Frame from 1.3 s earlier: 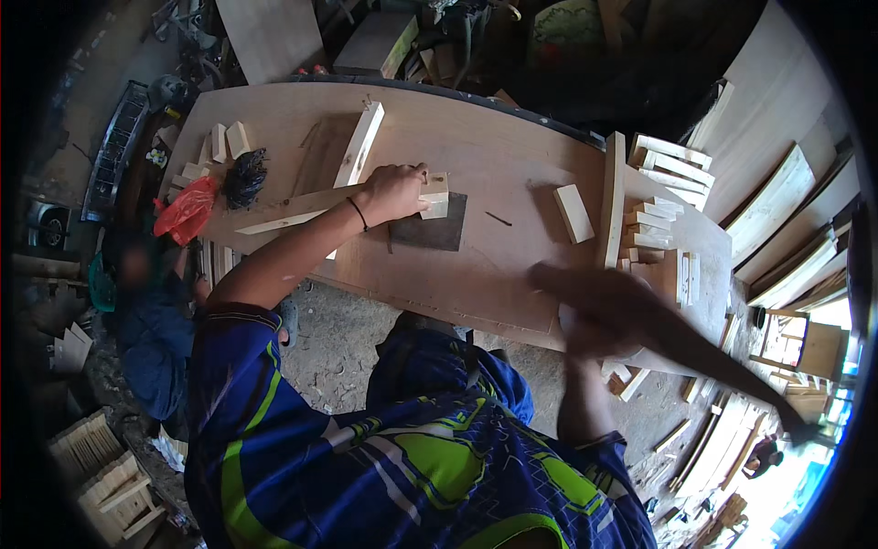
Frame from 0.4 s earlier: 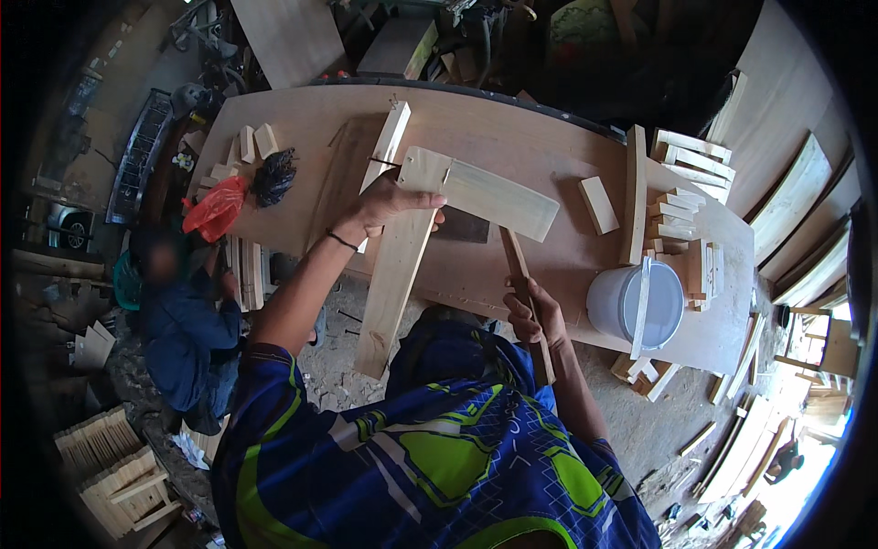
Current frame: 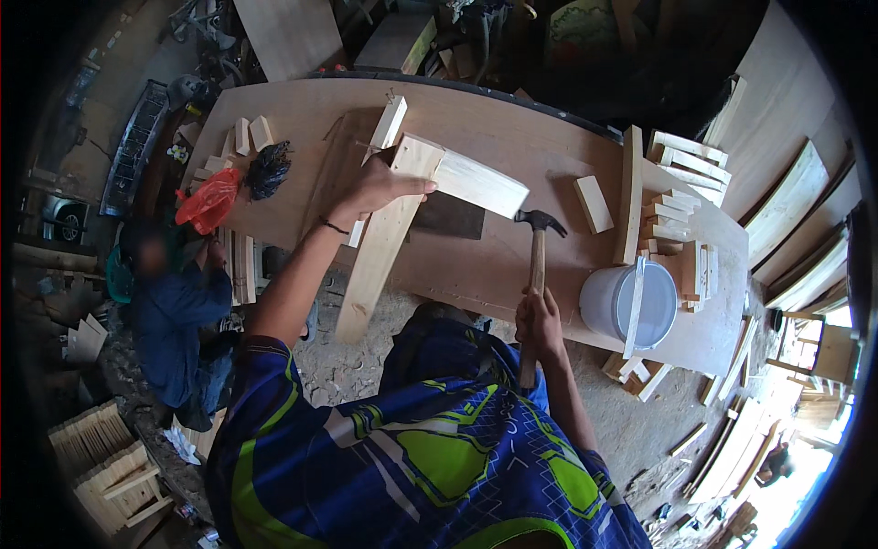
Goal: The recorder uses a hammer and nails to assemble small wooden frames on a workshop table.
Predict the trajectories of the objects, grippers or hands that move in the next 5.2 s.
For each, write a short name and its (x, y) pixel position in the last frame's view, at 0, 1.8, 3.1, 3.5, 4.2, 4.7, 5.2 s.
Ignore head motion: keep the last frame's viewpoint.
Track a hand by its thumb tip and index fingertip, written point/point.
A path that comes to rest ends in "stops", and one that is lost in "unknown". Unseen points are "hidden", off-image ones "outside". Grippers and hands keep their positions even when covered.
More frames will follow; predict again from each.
long wooden frame rail with attached leg: (387, 233) (382, 196) (409, 177) (413, 169) (415, 129) (412, 169) (411, 180)
claw hammer with wooden handle: (536, 281) (535, 247) (526, 260) stops
short wooden block: (593, 205) (593, 205) (593, 205) (592, 197) (460, 199) stops
left hand: (431, 187)/(428, 172) (435, 197)/(437, 168) (404, 198)/(391, 169) (423, 180)/(418, 150) (425, 139)/(418, 119) (422, 186)/(421, 153) (423, 197)/(424, 163)
right hand: (533, 288)/(525, 293) (520, 274)/(533, 270) (504, 190)/(499, 189) (578, 196)/(598, 176) (461, 207)/(470, 189) (451, 203)/(459, 188) (452, 197)/(457, 186)

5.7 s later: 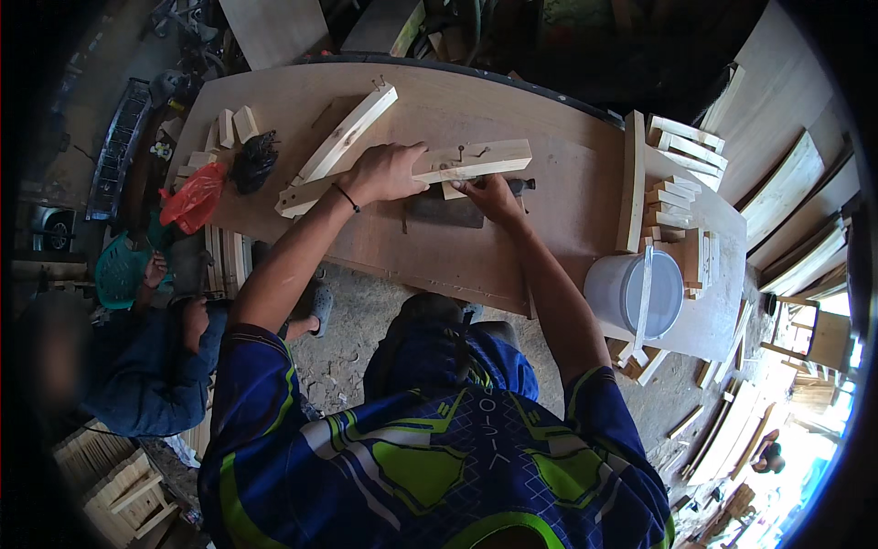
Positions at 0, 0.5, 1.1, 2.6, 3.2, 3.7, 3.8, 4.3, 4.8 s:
long wooden frame rail with attached leg: (407, 170) (397, 169) (396, 169) (395, 170) (394, 174) (391, 175) (397, 170) (394, 172) (387, 190)
claw hammer with wooden handle: (524, 247) (524, 247) (524, 247) (541, 231) (526, 198) (833, 370) (757, 349) (785, 349) (524, 266)
left hand: (421, 186)/(421, 148) (410, 187)/(408, 150) (407, 188)/(406, 150) (407, 189)/(407, 149) (406, 184)/(410, 150) (411, 185)/(413, 155) (410, 185)/(412, 154) (409, 188)/(411, 152) (405, 198)/(401, 163)
right hand: (452, 184)/(458, 172) (452, 183)/(457, 172) (451, 181)/(455, 171) (538, 242)/(545, 243) (507, 238)/(522, 228) (658, 314)/(667, 303) (600, 298)/(606, 288) (614, 292)/(620, 280) (507, 298)/(519, 299)

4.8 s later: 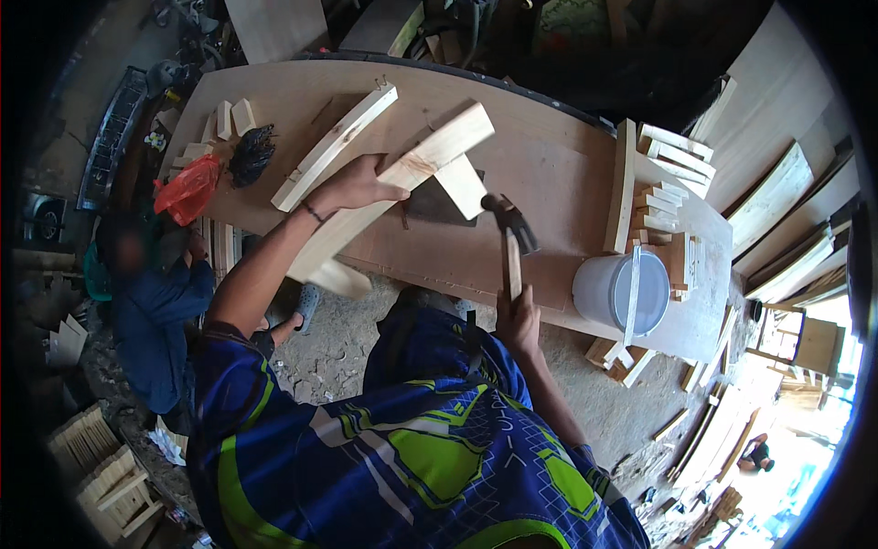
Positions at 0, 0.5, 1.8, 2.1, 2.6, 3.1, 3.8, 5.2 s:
long wooden frame rail with attached leg: (387, 185) (389, 198) (401, 180) (393, 179) (388, 172) (388, 168) (409, 243) (420, 234)
claw hammer with wooden handle: (513, 268) (515, 254) (547, 241) (691, 232) (495, 222) (659, 270) (560, 273) (541, 267)
short wooden block: (462, 185) (473, 199) (481, 180) (451, 187) (450, 185) (450, 184) hidden hidden
large nail used as a punch: (510, 204) (510, 204) (510, 204) (510, 204) (510, 204) (510, 204) (510, 204) (505, 184)
left hand: (404, 194)/(401, 160) (407, 210)/(409, 183) (417, 189)/(415, 151) (409, 189)/(405, 163) (400, 186)/(402, 152) (403, 181)/(404, 152) (425, 255)/(437, 228) (495, 191)/(494, 184)
right hand: (499, 294)/(511, 296) (501, 269)/(514, 268) (527, 261)/(539, 257) (627, 263)/(632, 238) (501, 254)/(512, 254) (516, 253)/(525, 245) (531, 281)/(540, 291) (523, 268)/(519, 281)

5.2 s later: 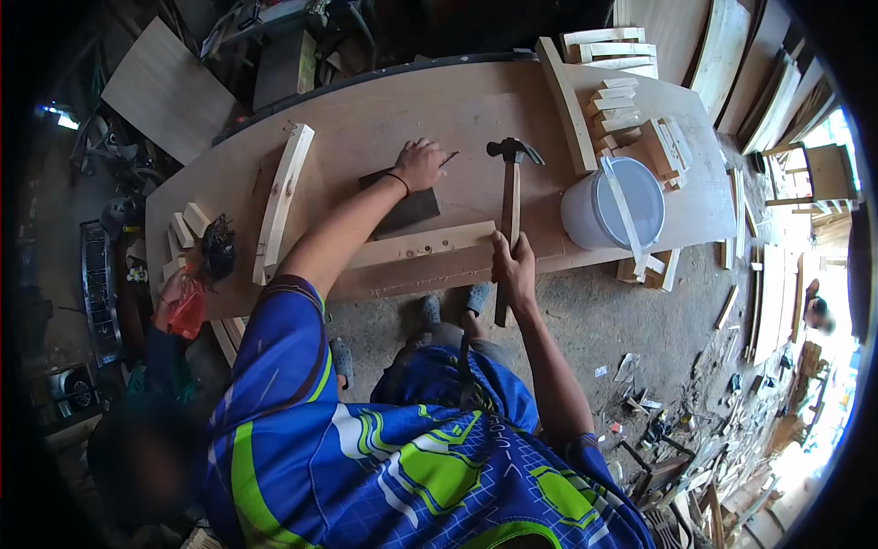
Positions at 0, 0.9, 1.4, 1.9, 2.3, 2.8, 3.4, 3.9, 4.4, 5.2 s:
long wooden frame rail with attached leg: (384, 250) (382, 249) (376, 248) (377, 247) (376, 245) (380, 244) (377, 244) (379, 245) (377, 245) (401, 263)
claw hammer with wooden handle: (509, 226) (511, 223) (493, 296) (646, 544) (490, 309) (479, 307) (498, 300) (569, 531) (674, 513) (528, 360)
short wooden block: hidden (435, 261) (413, 286) (403, 285) (404, 283) (406, 283) (404, 288) (399, 283) (393, 281) (406, 279)
large nail used as a punch: (447, 159) (432, 235) (429, 235) (430, 233) (431, 232) (427, 232) (415, 236) (418, 238) (415, 239) hidden
left hand: (442, 171)/(439, 165) (420, 229)/(419, 224) (420, 226)/(419, 220) (424, 229)/(424, 222) (421, 232)/(422, 225) (421, 230)/(423, 224) (407, 225)/(409, 223) (410, 228)/(409, 224) (407, 228)/(405, 224) (400, 249)/(399, 265)
right hand: (496, 233)/(500, 248) (499, 226)/(506, 239) (477, 322)/(495, 313) (656, 540)/(658, 525) (478, 342)/(491, 344) (482, 339)/(495, 338) (490, 321)/(504, 326) (538, 512)/(534, 481) outside/(697, 533) (513, 367)/(513, 372)

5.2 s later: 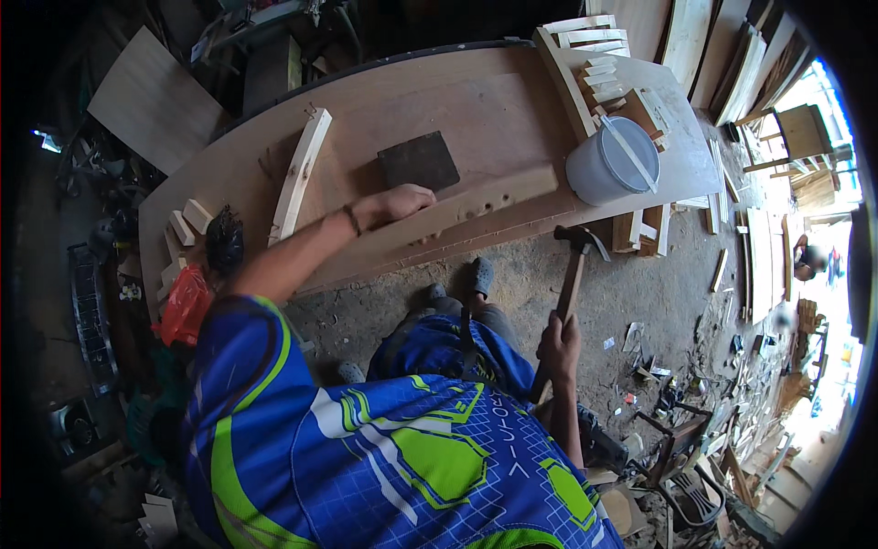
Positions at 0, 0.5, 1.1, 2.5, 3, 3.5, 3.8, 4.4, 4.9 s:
long wooden frame rail with attached leg: (436, 220) (387, 197) (387, 194) (388, 192) (385, 193) (390, 189) (385, 192) (384, 194) (384, 187)
claw hammer with wooden handle: (565, 305) (567, 248) (523, 260) hidden (583, 265) (573, 261) (658, 261) (562, 252) (523, 144)
short wooden block: (460, 216) (460, 221) (339, 211) (341, 208) (339, 210) (342, 205) (338, 212) (337, 209) (358, 199)
large nail used as a punch: hidden hidden hidden (473, 186) (485, 186) (482, 183) (479, 183) (485, 184) (485, 169)
left hand: (436, 204)/(435, 221) (365, 187)/(379, 183) (439, 250)/(439, 252) (457, 187)/(459, 182) (470, 180)/(471, 178) (470, 181)/(469, 179) (469, 177)/(469, 174) (470, 176)/(470, 174) (468, 192)/(468, 169)
right hand: (552, 313)/(552, 320) (560, 261)/(561, 267) (517, 277)/(529, 283) (531, 289)/(537, 286) (572, 294)/(571, 292) (551, 306)/(554, 308) (592, 297)/(590, 291) (538, 260)/(546, 264) (506, 166)/(516, 168)

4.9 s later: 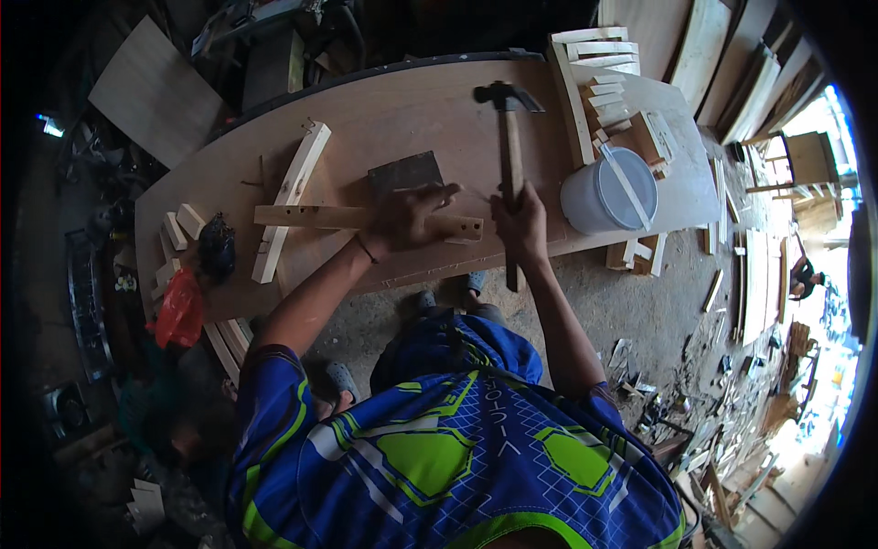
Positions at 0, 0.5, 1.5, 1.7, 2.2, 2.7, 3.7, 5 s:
long wooden frame rail with attached leg: (368, 218) (310, 164) (405, 173) (407, 171) (389, 176) (389, 175) (413, 169) (437, 144)
claw hammer with wooden handle: (512, 178) (513, 206) stops
short wooden block: (342, 229) (364, 220) (457, 128) (450, 124) (415, 129) (417, 128) (477, 117) (492, 94)
large nail used as a punch: (475, 194) (480, 201) (489, 216) (489, 216) (489, 216) (489, 216) (489, 216) hidden
flat wooden glue stick: (626, 187) (626, 187) (626, 187) (621, 180) (614, 191) (612, 206) (514, 140) (384, 150)
left hand: (452, 226)/(453, 202) (321, 148)/(307, 128) (294, 210)/(296, 202) (302, 202)/(307, 193) (283, 206)/(281, 203) (284, 205)/(283, 202) (345, 212)/(333, 201) (388, 190)/(376, 177)
right hand: (494, 198)/(504, 199) (503, 214)/(508, 220) (561, 119)/(565, 110) (624, 182)/(626, 178) (618, 199)/(615, 202) (619, 213)/(615, 208) (523, 155)/(521, 143) (398, 180)/(395, 155)

